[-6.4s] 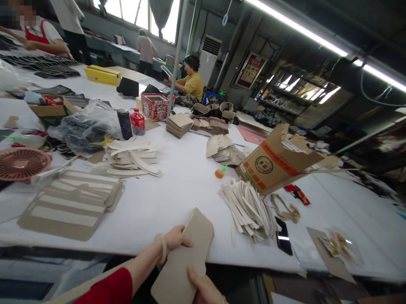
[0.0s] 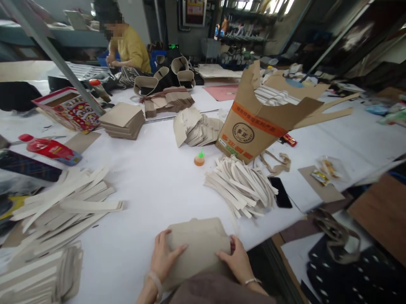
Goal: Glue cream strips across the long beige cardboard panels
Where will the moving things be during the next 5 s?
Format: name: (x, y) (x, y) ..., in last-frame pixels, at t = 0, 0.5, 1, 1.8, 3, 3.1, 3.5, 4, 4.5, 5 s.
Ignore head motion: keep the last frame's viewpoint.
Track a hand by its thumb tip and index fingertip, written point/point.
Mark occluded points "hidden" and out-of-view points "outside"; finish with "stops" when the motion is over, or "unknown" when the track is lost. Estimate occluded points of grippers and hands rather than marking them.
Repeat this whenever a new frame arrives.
stack of beige cardboard panels: (197, 249) (201, 249) (197, 247) (182, 213) (187, 231) (187, 233) (180, 242) (176, 242) (172, 218) (169, 206)
left hand: (182, 244)/(170, 231) (184, 249)/(172, 239) (178, 259)/(174, 250) (167, 231)/(157, 217) (175, 237)/(170, 229) (175, 239)/(169, 230) (165, 242)/(159, 229) (159, 243)/(154, 237) (152, 221)/(151, 220) unknown
right hand: (223, 249)/(230, 234) (220, 249)/(222, 234) (213, 244)/(210, 231) (202, 215)/(201, 195) unknown

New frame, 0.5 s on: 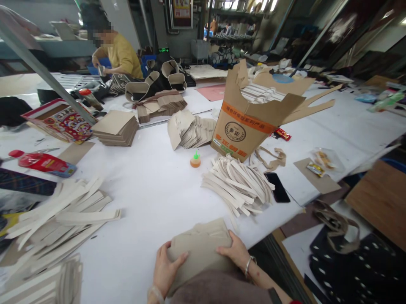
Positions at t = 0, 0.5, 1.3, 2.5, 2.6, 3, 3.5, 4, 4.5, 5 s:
stack of beige cardboard panels: (200, 252) (195, 250) (178, 217) (184, 235) (185, 237) (177, 247) (174, 248) (169, 224) (165, 211) (163, 201)
left hand: (183, 254)/(171, 245) (176, 264)/(173, 256) (164, 237)/(154, 223) (173, 242)/(168, 235) (173, 244)/(167, 235) (163, 248)/(157, 236) (157, 250)/(152, 244) (149, 228)/(149, 227) unknown
right hand: (219, 250)/(221, 234) (212, 246)/(209, 233) (199, 218)/(197, 197) unknown

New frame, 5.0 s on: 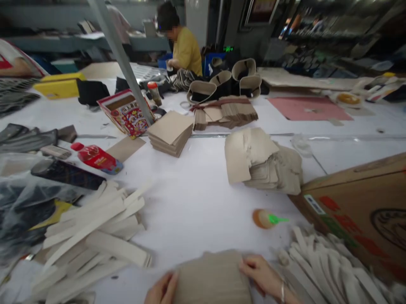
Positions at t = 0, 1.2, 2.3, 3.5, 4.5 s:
beige cardboard panel: (209, 266) (192, 175) stops
beige cardboard panel: hidden hidden hidden (201, 216) (197, 190)
left hand: (177, 274)/(180, 286) (173, 171)/(171, 175) (188, 302)/(192, 300) (176, 213)/(176, 212) (175, 187)/(170, 186)
right hand: (237, 266)/(245, 280) (213, 166)/(213, 170) (239, 287)/(232, 282) (221, 220)/(223, 223) (221, 193)/(225, 196)

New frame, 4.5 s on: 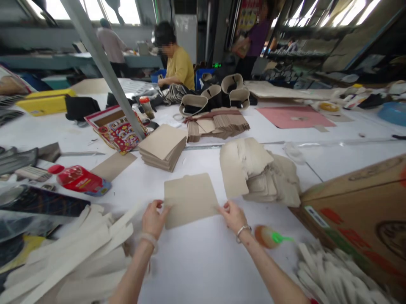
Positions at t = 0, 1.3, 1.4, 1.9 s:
left hand: (169, 206)/(163, 205) outside outside (174, 250)/(171, 260)
right hand: (219, 209)/(224, 212) outside outside (224, 252)/(226, 253)

